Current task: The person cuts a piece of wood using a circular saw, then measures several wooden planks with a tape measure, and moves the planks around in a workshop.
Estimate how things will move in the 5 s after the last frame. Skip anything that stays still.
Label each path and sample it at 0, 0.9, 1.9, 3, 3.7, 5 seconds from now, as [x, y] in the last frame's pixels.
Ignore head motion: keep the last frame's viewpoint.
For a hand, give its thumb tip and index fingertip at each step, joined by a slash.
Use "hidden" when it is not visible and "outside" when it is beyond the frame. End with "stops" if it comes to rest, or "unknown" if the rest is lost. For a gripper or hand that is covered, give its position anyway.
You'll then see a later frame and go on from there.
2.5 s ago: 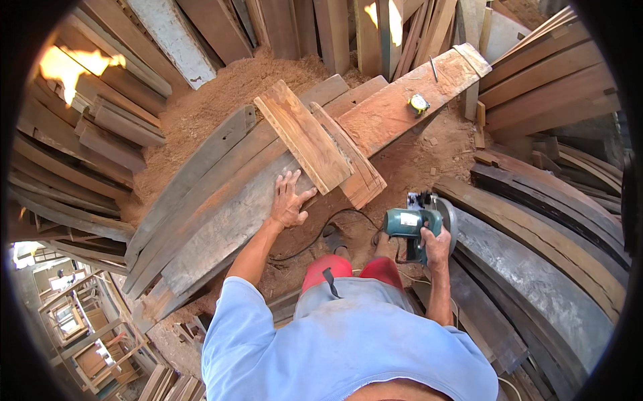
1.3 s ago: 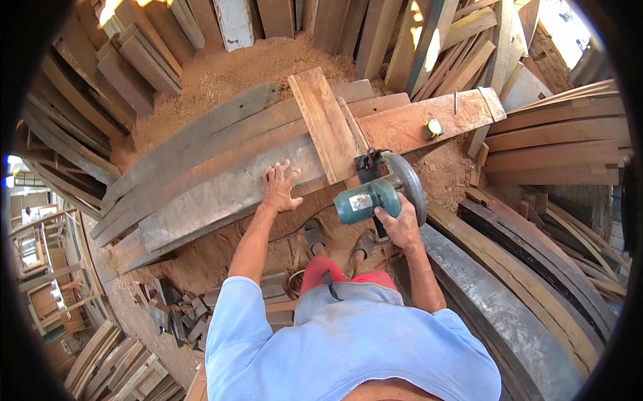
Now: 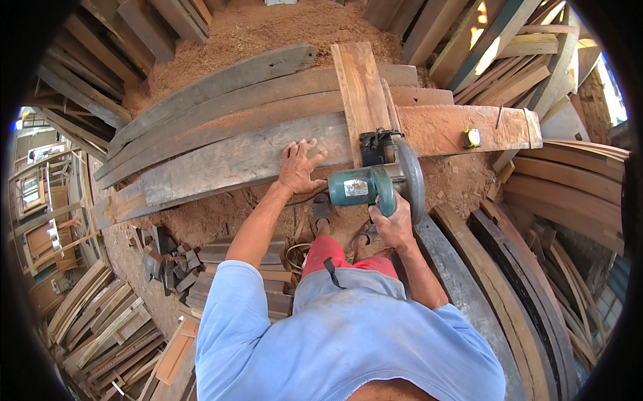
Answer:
teal circular saw: [380, 182] [379, 171] [376, 155] [372, 137] [373, 136] [367, 112]
right hand: [374, 207]/[377, 202] [372, 197]/[374, 190] [369, 181]/[374, 176] [368, 160]/[366, 151] [369, 159]/[369, 151] [362, 132]/[365, 128]

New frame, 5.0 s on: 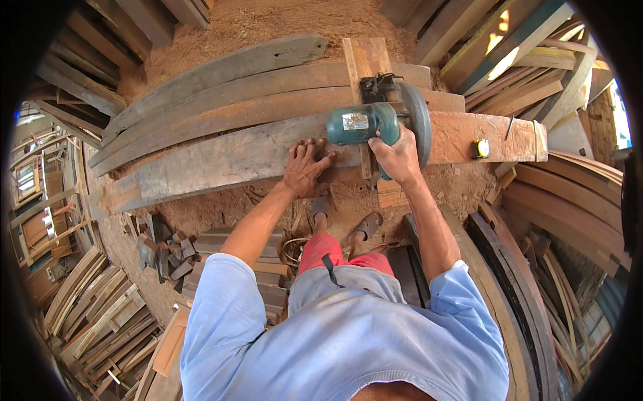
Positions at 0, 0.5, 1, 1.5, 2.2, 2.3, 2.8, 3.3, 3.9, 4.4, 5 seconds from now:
teal circular saw: [382, 119] [368, 95] [436, 142] [457, 221] [448, 208] [448, 206] hidden hidden hidden [444, 176] [444, 176]
light brown wooden guide board: [368, 65] [368, 65] [368, 65] [368, 65] [386, 105] [354, 106] [323, 109] [320, 112] [353, 104] [380, 101] [345, 94]
left hand: [324, 185]/[334, 154] [320, 184]/[327, 153] [323, 179]/[330, 147] [358, 152]/[376, 116] [374, 124]/[377, 91] [347, 113]/[333, 86] [325, 117]/[307, 104] [332, 114]/[309, 105] [335, 119]/[316, 105] [362, 120]/[338, 104] [349, 187]/[349, 144]
right hand: [375, 140]/[378, 135] [367, 111]/[371, 101] [442, 165]/[448, 147] [462, 224]/[464, 221] [450, 206]/[452, 202] [449, 207]/[451, 201] [446, 197]/[448, 195] [429, 200]/[432, 197] [443, 191]/[443, 194] [406, 141]/[408, 137] [287, 92]/[277, 87]

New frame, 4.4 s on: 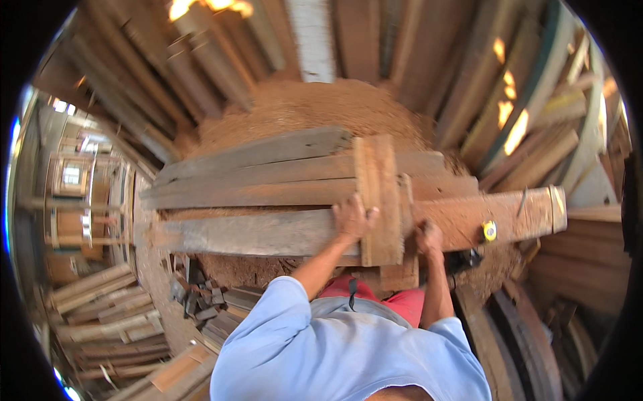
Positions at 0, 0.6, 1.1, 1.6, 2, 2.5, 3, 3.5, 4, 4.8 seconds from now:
thick grey weathered plank: [281, 233] [281, 233] [281, 233] [281, 233] [281, 233] [281, 233] [303, 229] [287, 224] [306, 220] [300, 222]
light brown wooden guide board: [379, 200] [342, 199] [382, 205] [464, 200] stops
left hand: [373, 212]/[355, 196] [357, 270]/[359, 234] [349, 262]/[360, 242] [427, 242]/[448, 233] [430, 257]/[447, 239] [399, 253]/[414, 230] [306, 230]/[299, 205] [311, 226]/[301, 203] [318, 252]/[306, 229] [373, 259]/[374, 224]
right hand: [418, 230]/[421, 225] [302, 191]/[296, 186] [418, 247]/[426, 237] [434, 297]/[439, 291] [452, 307]/[456, 303] [422, 283]/[427, 278] [391, 253]/[416, 244] [401, 250]/[411, 248] [407, 249]/[414, 245] [493, 228]/[504, 229]

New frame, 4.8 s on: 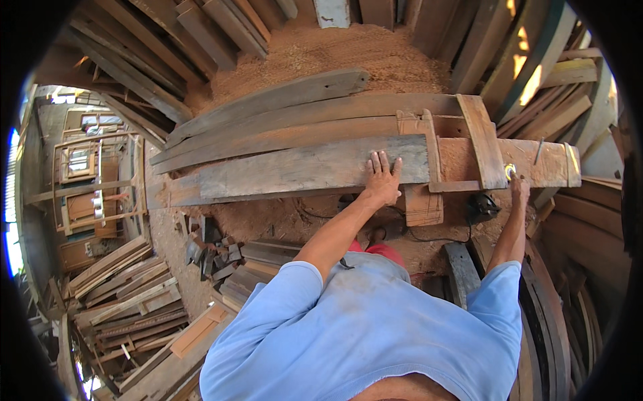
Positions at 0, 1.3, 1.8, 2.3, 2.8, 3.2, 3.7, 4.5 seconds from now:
thick grey weathered plank: [316, 167] [316, 167] [316, 167] [316, 167] [316, 167] [325, 179] [326, 178] [322, 174]
yellow tape measure: [509, 171] [447, 218] [336, 178] [362, 177] [309, 168] [403, 155] [458, 156] [414, 182]
left hand: [398, 194]/[397, 158] [401, 199]/[406, 161] [328, 177]/[330, 178] [217, 171]/[222, 173] [260, 188]/[270, 198] [253, 188]/[269, 191] [264, 182]/[272, 187] [265, 182]/[272, 190]
right hand: [511, 172]/[522, 176] [460, 212]/[448, 207] [318, 180]/[334, 162] [354, 187]/[354, 173] [302, 176]/[305, 165] [401, 161]/[397, 144] [458, 164]/[454, 147] [415, 193]/[408, 183]

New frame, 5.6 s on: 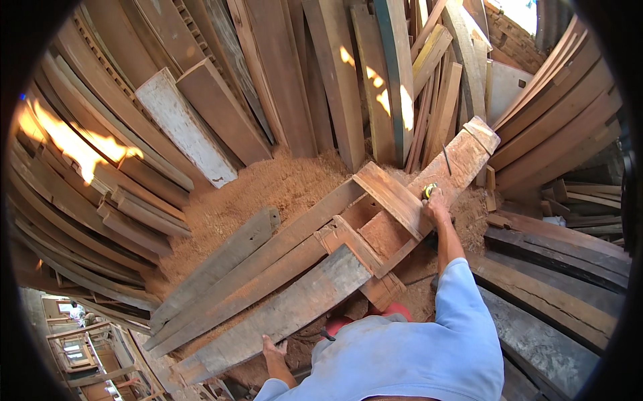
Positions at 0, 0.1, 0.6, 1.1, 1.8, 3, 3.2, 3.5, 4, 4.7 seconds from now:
thick grey weathered plank: [286, 311] [287, 308] [292, 310] [311, 306] [303, 313] [299, 307] [308, 301] [326, 289] [347, 277] [435, 293]
left hand: [261, 333]/[267, 334] [261, 333]/[268, 333] [268, 333]/[276, 331] [254, 345]/[264, 334] [244, 355]/[248, 345] [231, 314]/[249, 295] [250, 307]/[273, 287] [283, 296]/[314, 280] [313, 308]/[346, 284] [453, 315]/[471, 307]
right hand: [424, 202]/[435, 190] [423, 202]/[434, 190] [344, 235]/[355, 227] [304, 266]/[307, 258] [282, 301]/[293, 289] [346, 352]/[362, 331] [358, 357]/[376, 338] [360, 370]/[382, 356] [373, 380]/[400, 366] [467, 391]/[484, 366]

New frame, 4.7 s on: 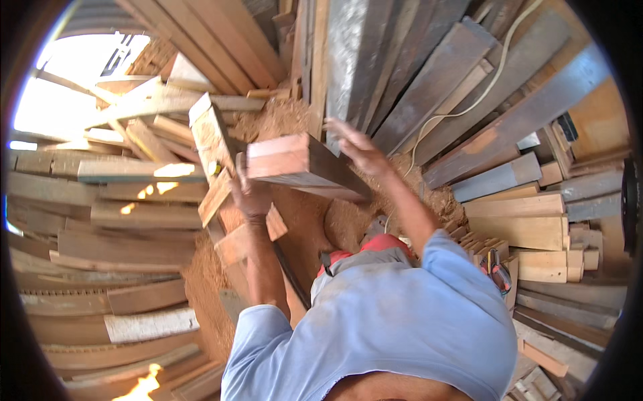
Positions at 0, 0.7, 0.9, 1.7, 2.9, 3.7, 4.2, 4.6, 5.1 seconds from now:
thick grey weathered plank: [311, 170] [329, 158] [318, 147] [294, 139] [272, 153] [306, 147] [358, 119] [406, 89] [431, 75]
left hand: [222, 187]/[247, 158] [272, 158]/[284, 141] [267, 148]/[282, 129] [252, 153]/[271, 129] [227, 173]/[243, 148] [262, 168]/[280, 144] [339, 123]/[331, 101] [390, 79]/[384, 70] [417, 71]/[407, 57]
right hand: [339, 148]/[334, 122] [345, 138]/[340, 128] [327, 134]/[331, 116] [300, 124]/[306, 112] [268, 150]/[278, 129] [319, 167]/[324, 122] [368, 140]/[383, 110] [406, 111]/[424, 90] [429, 85]/[451, 78]

